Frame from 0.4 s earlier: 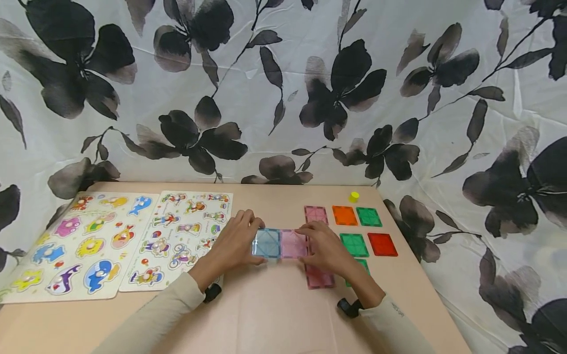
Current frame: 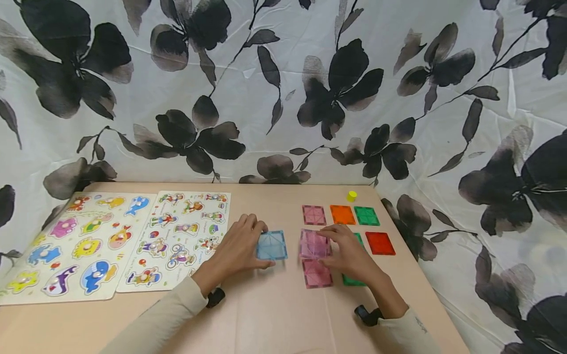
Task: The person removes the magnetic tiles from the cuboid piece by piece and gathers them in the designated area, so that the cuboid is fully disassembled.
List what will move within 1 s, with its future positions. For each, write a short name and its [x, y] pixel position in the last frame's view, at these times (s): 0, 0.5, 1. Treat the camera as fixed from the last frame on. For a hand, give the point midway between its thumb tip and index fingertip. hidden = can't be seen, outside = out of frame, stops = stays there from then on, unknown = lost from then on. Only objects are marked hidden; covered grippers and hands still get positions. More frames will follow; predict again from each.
blue square magnetic tile: [271, 245] [270, 255] [269, 265]
pink square magnetic tile: [315, 244] [343, 251] [374, 261]
left hand: [268, 248] [267, 259] [267, 268]
right hand: [317, 249] [345, 256] [378, 265]

